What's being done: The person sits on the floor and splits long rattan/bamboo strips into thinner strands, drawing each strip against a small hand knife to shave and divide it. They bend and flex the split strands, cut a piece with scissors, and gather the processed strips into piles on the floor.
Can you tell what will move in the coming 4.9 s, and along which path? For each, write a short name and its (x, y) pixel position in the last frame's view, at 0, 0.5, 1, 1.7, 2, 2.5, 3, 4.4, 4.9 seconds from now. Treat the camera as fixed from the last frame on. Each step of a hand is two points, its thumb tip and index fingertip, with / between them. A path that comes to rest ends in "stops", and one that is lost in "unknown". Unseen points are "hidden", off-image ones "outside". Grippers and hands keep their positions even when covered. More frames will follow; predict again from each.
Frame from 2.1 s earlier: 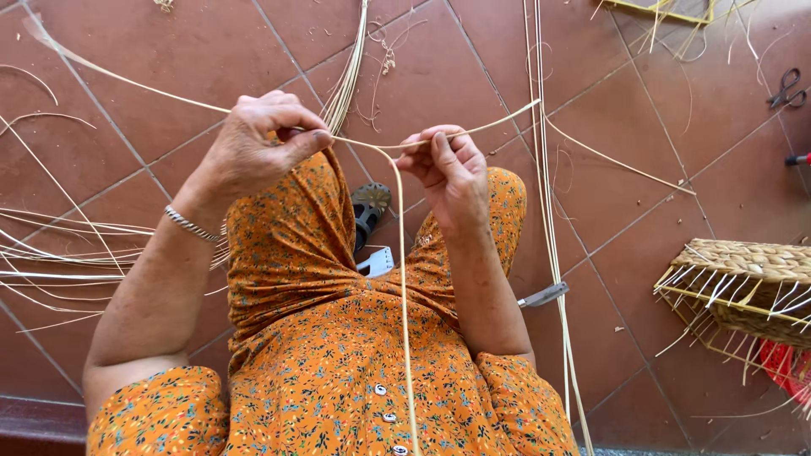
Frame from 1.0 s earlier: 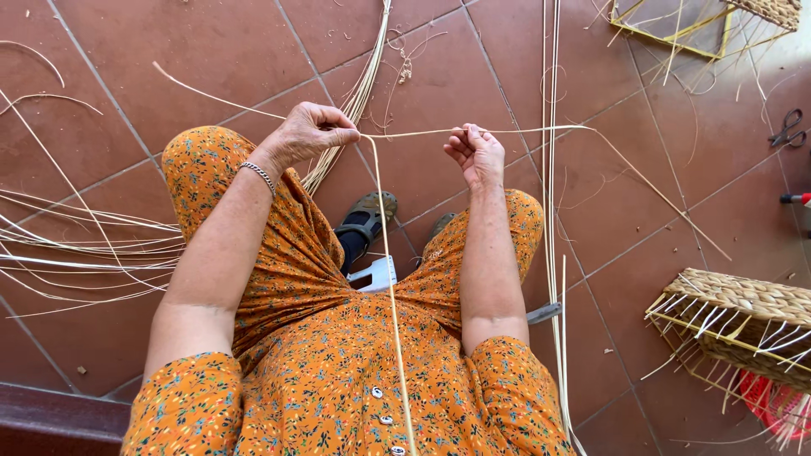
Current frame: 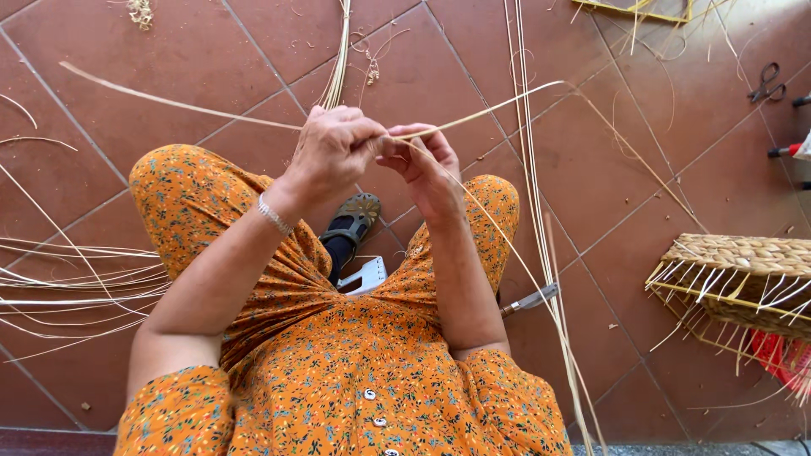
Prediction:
long rattan strip: (390, 138) (231, 337) (315, 412) (378, 291) (375, 251) (360, 216) (366, 216) (353, 201) (334, 212)
left hand: (384, 141)/(384, 140) (311, 433)/(352, 389) (282, 414)/(297, 366) (341, 281)/(335, 266) (336, 245)/(329, 231) (332, 209)/(322, 202) (338, 207)/(331, 199) (338, 187)/(341, 176) (242, 174)/(255, 182)
right hand: (414, 143)/(405, 132) (472, 442)/(437, 442) (465, 446)/(442, 429) (497, 189)/(484, 200) (486, 157)/(476, 159) (478, 133)/(471, 132) (374, 211)/(359, 199) (356, 122)/(352, 123) (382, 113)/(380, 111)

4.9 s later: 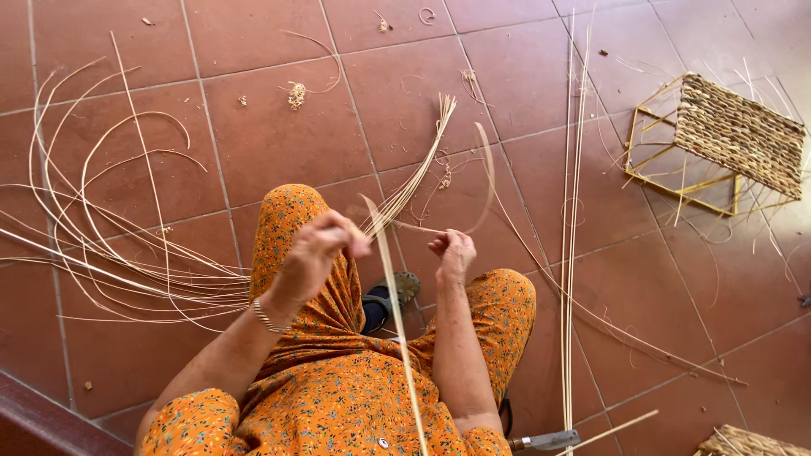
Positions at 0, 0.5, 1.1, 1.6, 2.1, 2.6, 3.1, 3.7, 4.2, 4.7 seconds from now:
long rattan strip: (392, 285) (463, 216) (374, 261) (434, 233) (452, 259) (406, 234) (399, 191) (429, 247) (438, 269) (427, 284)
thin rattan strand: (532, 256) (499, 225) (540, 276) (401, 204) (489, 248) (504, 277) (511, 269) (492, 239) stops
wooden-handled knife: (539, 442) (539, 442) (539, 442) (539, 442) (539, 442) (539, 442) outside outside (578, 388) (470, 312)
left hand: (343, 233)/(350, 241) (368, 247)/(370, 252) (272, 279)/(275, 274) unknown
right hand: (452, 221)/(451, 219) (415, 228)/(411, 224) (456, 237)/(446, 213) (509, 241)/(499, 243) (457, 244)/(446, 233) (550, 357)/(546, 348) (542, 455)/outside (563, 443)/(569, 446) (570, 383)/(578, 356) (459, 300)/(458, 285)

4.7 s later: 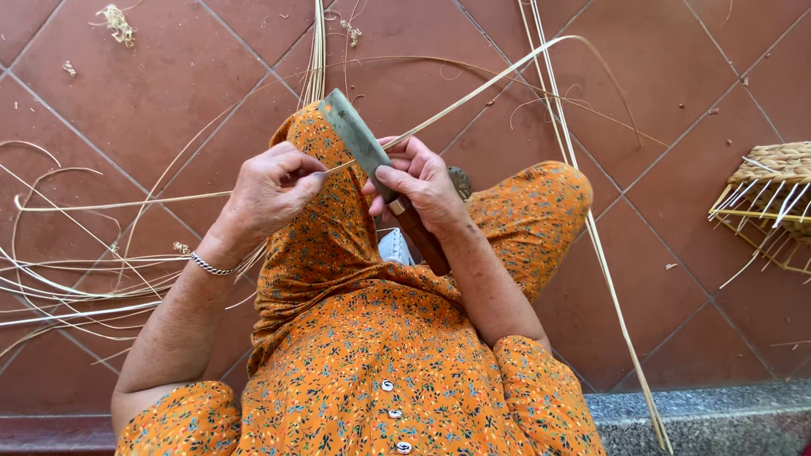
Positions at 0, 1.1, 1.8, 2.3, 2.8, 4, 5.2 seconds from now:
long rattan strip: (336, 168) (302, 200) (239, 202) (265, 193) (288, 185) (232, 182) (240, 185)
wooden-handled knife: (385, 181) (439, 170) (463, 158) (450, 159) (412, 177) (475, 160) (469, 162)
left hand: (323, 177)/(322, 171) (281, 212)/(280, 203) (177, 227)/(178, 220) (165, 208)/(156, 170) (384, 170)/(380, 166) (196, 191)/(189, 186) (361, 161)/(359, 155)
right hand: (380, 168)/(376, 148) (445, 155)/(449, 144) (470, 142)/(473, 132) (458, 145)/(463, 137) (418, 166)/(423, 155) (485, 151)/(490, 141) (479, 149)/(481, 137)

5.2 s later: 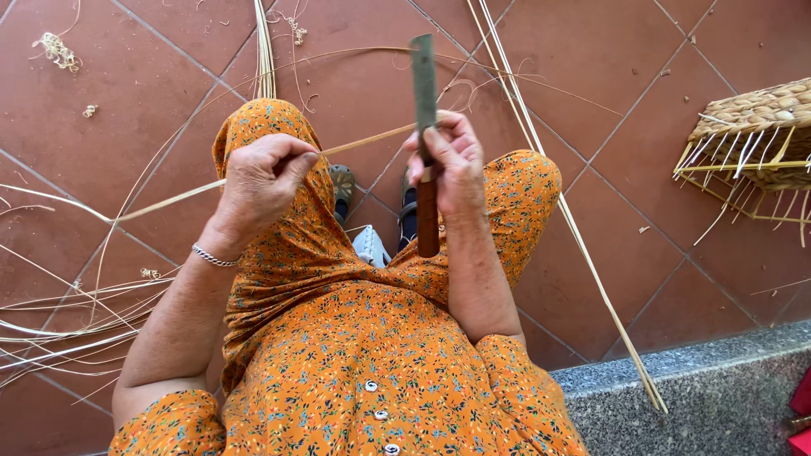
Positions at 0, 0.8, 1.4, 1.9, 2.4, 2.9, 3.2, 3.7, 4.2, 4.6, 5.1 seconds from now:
long rattan strip: (190, 194) (179, 186) (196, 138) (207, 155) (224, 155) (251, 152) (255, 153) (252, 155) (248, 155) (244, 154) (240, 155)
wooden-handled knife: (426, 147) (436, 173) (454, 162) (445, 183) (444, 215) (452, 233) (452, 235) (445, 235) (441, 237) (438, 236) (436, 231)
left hand: (314, 157)/(311, 151) (303, 139)/(305, 142) (343, 124)/(347, 119) (400, 148)/(398, 136) (411, 171)/(410, 158) (420, 189)/(417, 183) (421, 193)/(418, 189) (420, 191)/(417, 192) (416, 192)/(411, 193) (412, 191)/(408, 192) (412, 188)/(406, 188)
right hand: (432, 132)/(432, 120) (453, 126)/(421, 118) (479, 133)/(456, 96) (477, 159)/(439, 120) (470, 194)/(427, 156) (482, 218)/(435, 177) (482, 222)/(432, 184) (473, 222)/(430, 186) (472, 219)/(428, 186) (467, 218)/(425, 187) (462, 211)/(425, 183)

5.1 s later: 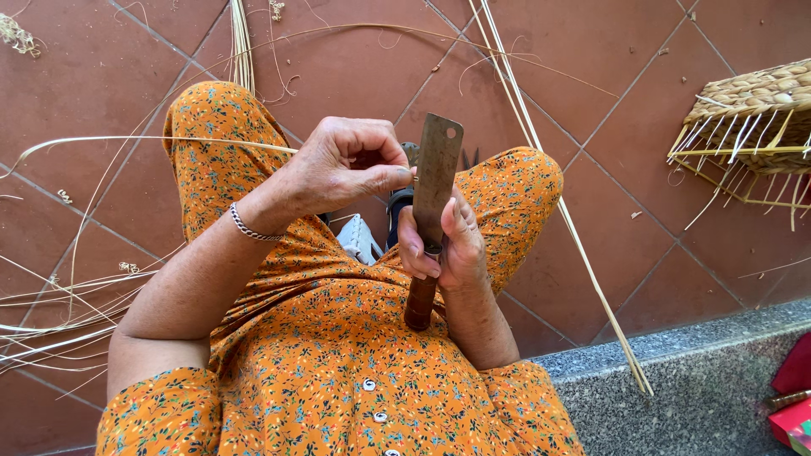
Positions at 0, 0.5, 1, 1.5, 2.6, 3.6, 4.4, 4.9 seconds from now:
long rattan strip: (209, 139) (196, 146) (191, 145) (192, 147) (186, 176) (273, 187) (94, 208) outside
wooden-handled knife: (431, 224) (425, 218) (428, 213) (422, 211) (431, 207) (522, 215) (529, 236) (529, 236)
left hand: (405, 176)/(398, 177) (399, 164)/(386, 163) (403, 165)/(389, 162) (402, 164)/(391, 160) (376, 177)/(371, 184) (399, 161)/(402, 153) (392, 242)/(391, 231) outside/(277, 451)
right hand: (459, 203)/(419, 171) (459, 194)/(414, 160) (458, 177)/(408, 168) (450, 172)/(405, 169) (461, 161)/(417, 166) (524, 195)/(556, 196) (456, 237)/(428, 224) outside

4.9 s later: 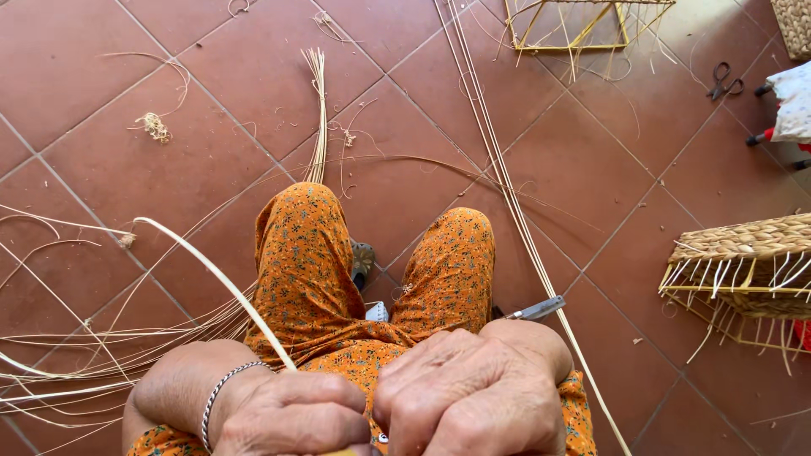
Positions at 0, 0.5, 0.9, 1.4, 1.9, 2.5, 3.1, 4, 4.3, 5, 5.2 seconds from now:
long rattan strip: (215, 271) (227, 276) (216, 259) (221, 239) (205, 253) (222, 247) (251, 235) (265, 221) (268, 214) (245, 200) (193, 210)
left hand: (356, 451)/(349, 436) outside/(391, 444) (405, 401)/(403, 380) (391, 327)/(380, 312) (364, 278)/(359, 268) (369, 268)/(356, 258) (370, 235)/(364, 229) (356, 225)/(356, 221) (353, 221)/(353, 218) (348, 189)/(345, 185) (323, 219)/(315, 215)
right hand: outside (467, 428)/(453, 418) (451, 250)/(441, 274) (430, 162)/(425, 181) (489, 203)/(417, 191) (423, 242)/(411, 249) (417, 164)/(409, 177) (414, 151)/(408, 158) (420, 148)/(414, 155) (379, 169)/(363, 172) (363, 183)/(351, 203)

